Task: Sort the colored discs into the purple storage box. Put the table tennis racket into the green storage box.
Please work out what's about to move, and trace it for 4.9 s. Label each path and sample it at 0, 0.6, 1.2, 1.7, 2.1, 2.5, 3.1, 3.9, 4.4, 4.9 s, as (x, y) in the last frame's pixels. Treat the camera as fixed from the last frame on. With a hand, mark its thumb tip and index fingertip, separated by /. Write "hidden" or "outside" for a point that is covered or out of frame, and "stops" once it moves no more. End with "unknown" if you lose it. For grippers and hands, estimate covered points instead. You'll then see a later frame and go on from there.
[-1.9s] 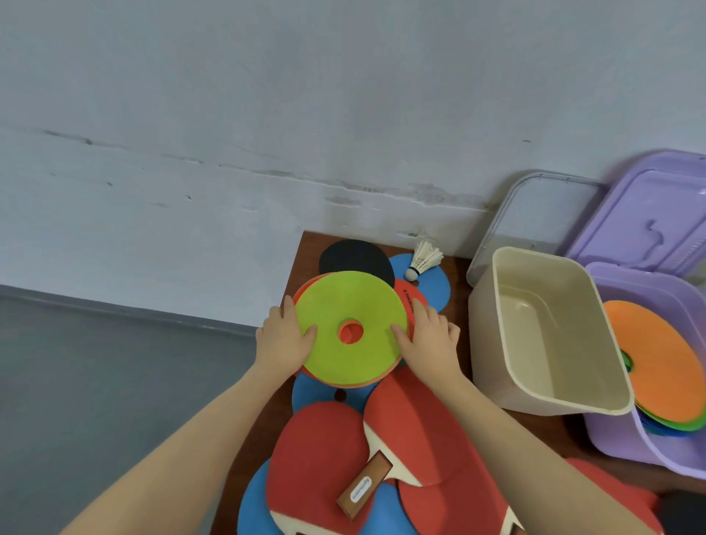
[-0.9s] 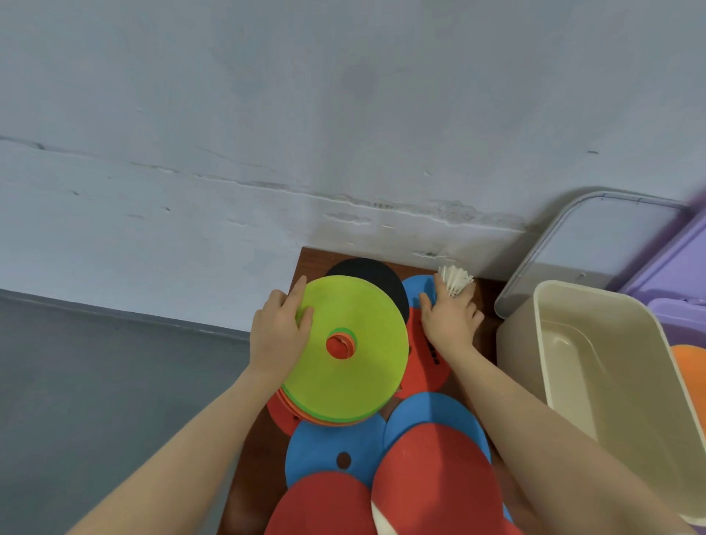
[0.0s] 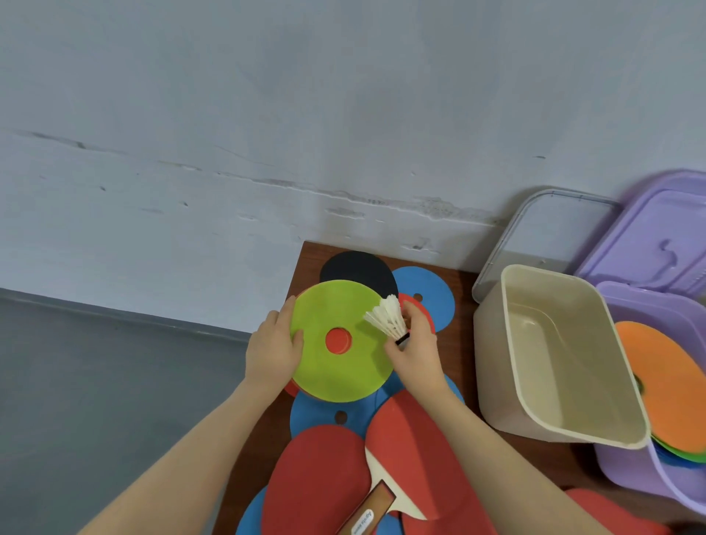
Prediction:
stack of discs with lime-green top: (341, 341) (341, 340) (538, 332) (687, 379) (677, 392) (682, 397) stops
white feather shuttlecock: (389, 320) (379, 331) (622, 316) outside outside outside outside stops
left hand: (299, 330)/(290, 294) (295, 338)/(285, 301) (537, 346)/(498, 295) (703, 382)/(684, 332) outside/(689, 341) outside outside outside outside outside
right hand: (389, 340)/(393, 302) (383, 350)/(384, 324) (647, 353)/(665, 322) outside outside outside outside outside outside outside

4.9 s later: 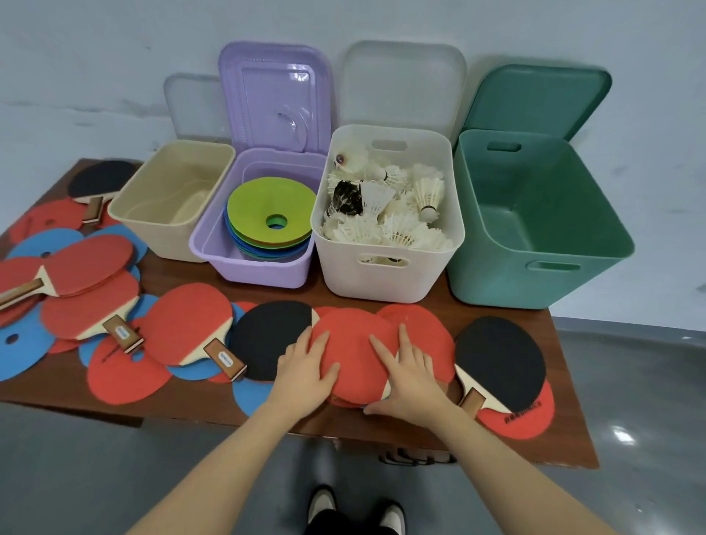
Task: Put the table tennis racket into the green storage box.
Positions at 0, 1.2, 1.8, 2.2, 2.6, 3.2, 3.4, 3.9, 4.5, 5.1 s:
red table tennis racket: (356, 355) (434, 360) (525, 347) (563, 348) (563, 357) (575, 326) (600, 271) (579, 126) (521, 227) (521, 227)
black table tennis racket: (499, 365) (499, 365) (499, 365) (497, 362) (483, 360) (462, 315) (460, 261) (442, 130) (466, 116) (512, 184)
left hand: (339, 359)/(326, 326) (379, 353)/(379, 328) (488, 394)/(462, 348) (523, 413)/(490, 344) (529, 411)/(489, 365) (526, 382)/(485, 332) (520, 327)/(481, 277) (490, 173)/(450, 137) (501, 154)/(474, 114) (562, 198)/(529, 169)
right hand: (364, 410)/(372, 332) (438, 415)/(452, 344) (512, 395)/(544, 341) (558, 393)/(578, 339) (563, 405)/(578, 346) (572, 396)/(587, 313) (574, 336)/(606, 259) (533, 182)/(578, 123) (510, 180)/(525, 156) (569, 180)/(565, 163)

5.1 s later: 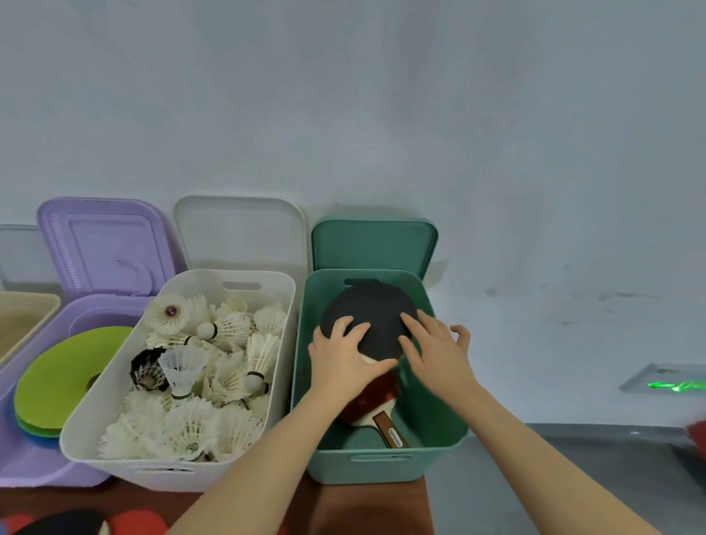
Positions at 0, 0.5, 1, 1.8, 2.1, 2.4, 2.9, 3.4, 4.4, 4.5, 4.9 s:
black table tennis racket: (370, 323) (366, 378) stops
black table tennis racket: (64, 524) (64, 524) (64, 524) (64, 524) (64, 524) (64, 524) (64, 524) (64, 524) outside outside outside
left hand: (396, 357)/(368, 318) (353, 351)/(349, 315) (218, 497)/(217, 456) outside outside outside outside outside outside outside outside
right hand: (404, 333)/(404, 310) (395, 352)/(392, 327) (301, 468)/(299, 443) outside outside outside outside outside outside outside outside

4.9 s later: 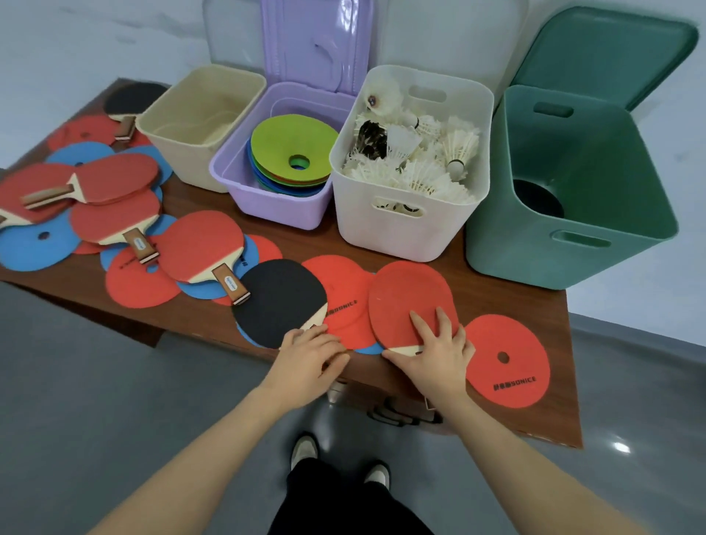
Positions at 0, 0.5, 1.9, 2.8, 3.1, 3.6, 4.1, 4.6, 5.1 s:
red table tennis racket: (410, 307) (390, 304) (410, 312) (453, 323) (455, 322) (472, 267) (601, 74) (577, 120) (594, 147)
black table tennis racket: (279, 302) (276, 306) (288, 317) (365, 301) (362, 302) (346, 241) (431, 83) (531, 22) (607, 79)
left hand: (346, 355)/(344, 354) (330, 317)/(285, 294) (331, 344)/(309, 329) (397, 341)/(362, 291) (390, 340)/(356, 301) (372, 296)/(338, 245) (452, 158)/(413, 106) (536, 92)/(499, 51) (611, 130)/(581, 90)
right hand: (384, 348)/(414, 310) (368, 343)/(394, 300) (388, 358)/(414, 316) (424, 358)/(456, 317) (426, 361)/(452, 323) (427, 317)/(464, 267) (515, 163)/(574, 109) (527, 172)/(558, 138) (634, 107)/(631, 94)

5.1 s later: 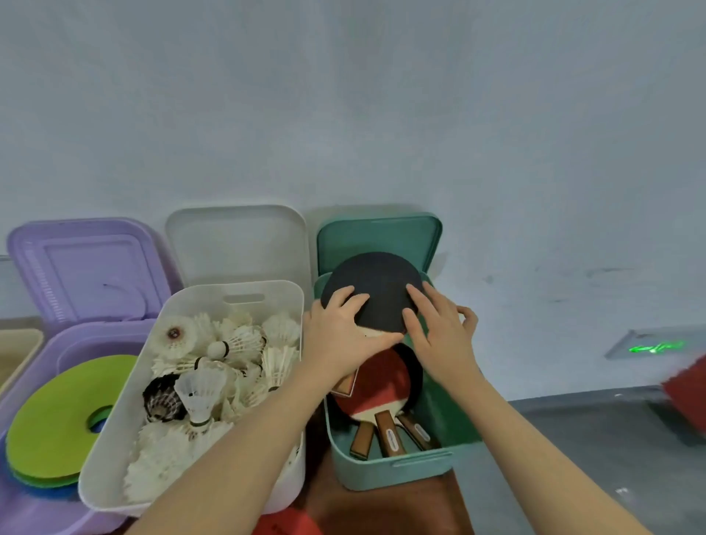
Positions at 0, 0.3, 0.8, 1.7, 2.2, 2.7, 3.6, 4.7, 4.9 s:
black table tennis racket: (374, 296) (387, 329) (389, 387) hidden hidden hidden hidden hidden hidden
left hand: (401, 333)/(368, 290) (389, 351)/(370, 308) (244, 377)/(247, 345) outside outside outside outside outside outside
right hand: (409, 310)/(408, 285) (414, 333)/(409, 313) (311, 375)/(311, 355) outside outside outside outside outside outside

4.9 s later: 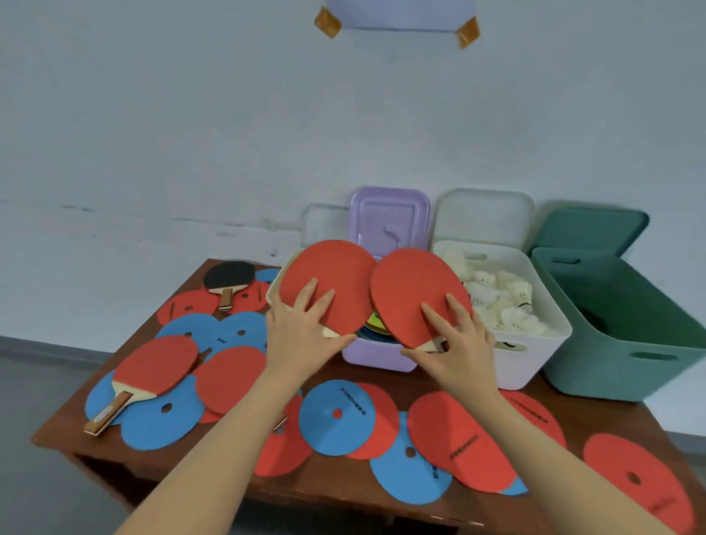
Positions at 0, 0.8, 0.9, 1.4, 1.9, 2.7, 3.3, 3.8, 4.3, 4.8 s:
red table tennis racket: (419, 298) (560, 229) (578, 232) (596, 288) (620, 310) hidden hidden hidden hidden hidden
red table tennis racket: (329, 287) (464, 221) (472, 220) (556, 234) (594, 272) (588, 310) (588, 310) hidden hidden hidden
left hand: (356, 338)/(329, 293) (495, 249)/(462, 222) (504, 249)/(472, 221) (595, 261)/(563, 230) (640, 290)/(601, 265) (544, 276)/(527, 263) (372, 295)/(361, 284) (261, 338)/(256, 325) (221, 384)/(221, 359) (180, 354)/(188, 347)
right hand: (404, 348)/(422, 306) (537, 272)/(559, 241) (555, 273)/(575, 243) (593, 311)/(593, 285) (646, 274)/(629, 265) (577, 289)/(563, 286) (404, 307)/(402, 303) (302, 345)/(299, 339) (236, 408)/(245, 358) (201, 398)/(222, 367)

